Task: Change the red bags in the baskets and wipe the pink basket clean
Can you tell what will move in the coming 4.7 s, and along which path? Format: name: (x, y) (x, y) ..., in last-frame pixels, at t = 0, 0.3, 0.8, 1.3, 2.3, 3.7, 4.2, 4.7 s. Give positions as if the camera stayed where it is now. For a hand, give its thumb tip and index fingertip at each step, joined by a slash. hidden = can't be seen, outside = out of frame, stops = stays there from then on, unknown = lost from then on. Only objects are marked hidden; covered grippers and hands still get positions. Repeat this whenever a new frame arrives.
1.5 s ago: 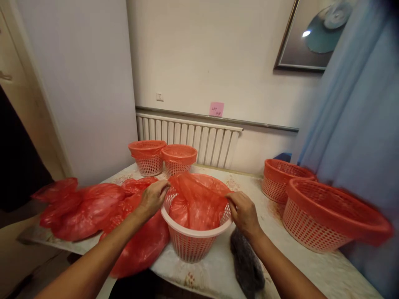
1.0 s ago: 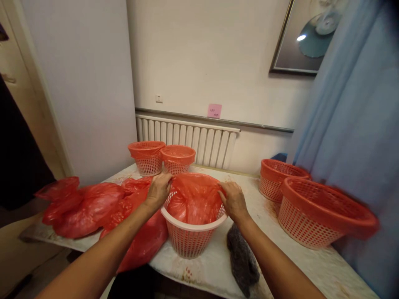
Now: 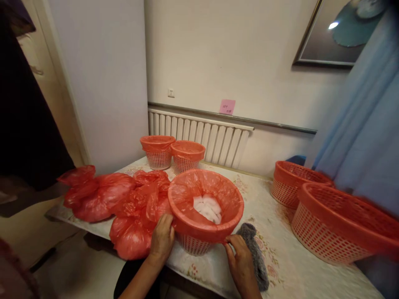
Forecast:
pink plastic lattice basket: (201, 233) (201, 233) (198, 218) (159, 192) (119, 164) (127, 162) stops
red plastic bag with white contents: (205, 206) (207, 211) (203, 197) (162, 177) (117, 155) (126, 152) stops
pink plastic lattice basket: (337, 230) (337, 230) (337, 230) (337, 230) (337, 230) (337, 230) (334, 221) (339, 228)
empty red plastic bag: (349, 214) (349, 214) (349, 214) (349, 214) (349, 214) (349, 214) (352, 205) (365, 214)
red plastic bag with white contents: (100, 196) (100, 196) (100, 196) (93, 191) (92, 197) (108, 195) stops
left hand: (169, 226)/(176, 221) (177, 242)/(182, 235) unknown
right hand: (228, 242)/(224, 244) (235, 240)/(238, 224) (229, 212)/(231, 214) unknown

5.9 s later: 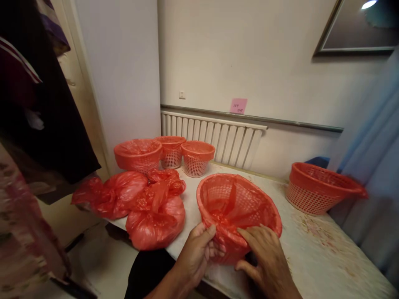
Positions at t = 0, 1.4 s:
pink plastic lattice basket: (236, 223) (233, 231)
empty red plastic bag: (237, 212) (240, 198)
left hand: (216, 224)/(220, 229) (207, 186)/(204, 188)
right hand: (235, 259)/(237, 232) (285, 201)/(279, 197)

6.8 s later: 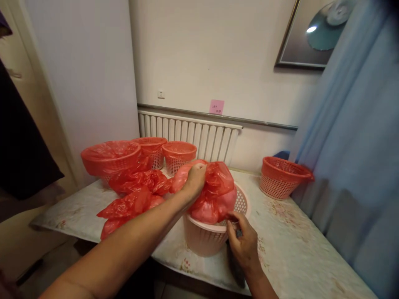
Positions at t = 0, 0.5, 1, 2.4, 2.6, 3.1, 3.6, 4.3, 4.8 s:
red plastic bag with white contents: hidden (216, 202) (213, 204) (214, 192) (215, 192) (212, 191) (212, 201) (218, 208) (212, 200)
right hand: (230, 222)/(228, 215) (233, 222)/(230, 212) (233, 205)/(233, 191) (224, 163)/(225, 160) (219, 164)/(219, 159) (243, 177)/(243, 175) (235, 162)/(236, 161) (244, 161)/(244, 160) (219, 179)/(222, 176)

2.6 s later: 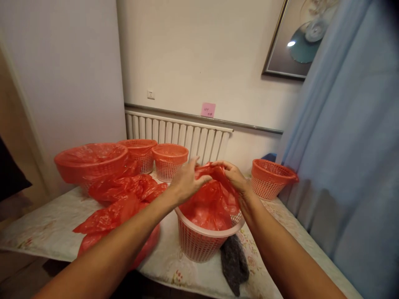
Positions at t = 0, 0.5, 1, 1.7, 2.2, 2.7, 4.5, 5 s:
red plastic bag with white contents: (210, 199) (207, 198) (206, 209) (213, 216) (207, 209) (207, 199) hidden (208, 202)
left hand: (205, 174)/(201, 158) (192, 188)/(191, 185) (219, 192)/(207, 159) (211, 206)/(213, 203) (209, 188)/(209, 187) (176, 176)/(175, 171) unknown
right hand: (214, 170)/(213, 165) (237, 183)/(237, 180) (230, 167)/(231, 166) (238, 166)/(238, 165) (214, 186)/(216, 182) (262, 204)/(258, 201) unknown

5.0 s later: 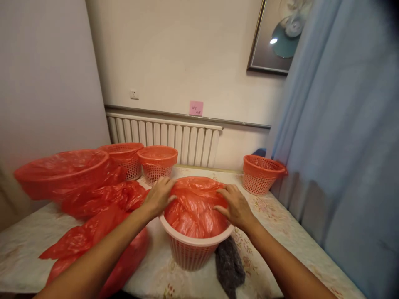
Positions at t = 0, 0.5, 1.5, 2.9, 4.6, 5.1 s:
pink plastic lattice basket: (195, 241) (195, 241) (201, 232) (39, 259) (9, 252) (9, 252)
red plastic bag with white contents: (196, 208) (199, 207) (210, 208) (44, 233) (3, 227) (3, 227)
left hand: (175, 192)/(177, 185) (163, 234)/(167, 238) (158, 285)/(160, 286) outside (155, 284)/(158, 287) (173, 243)/(177, 245)
right hand: (218, 200)/(219, 194) (236, 240)/(229, 243) (219, 240)/(217, 238) (48, 235)/(37, 240) unknown

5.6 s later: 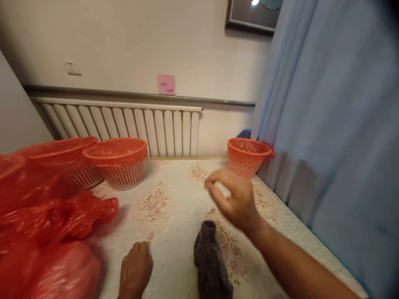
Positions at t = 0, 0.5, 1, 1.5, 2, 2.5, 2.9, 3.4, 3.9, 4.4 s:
pink plastic lattice basket: (246, 159) (247, 161) (210, 177) (132, 291) outside outside outside outside hidden hidden
empty red plastic bag: (249, 149) (250, 151) (214, 161) (135, 256) (125, 268) (123, 269) (107, 286) outside outside (114, 279)
left hand: (144, 251)/(148, 254) (142, 253)/(148, 253) (141, 261)/(146, 256) (106, 297)/outside outside outside outside outside outside outside

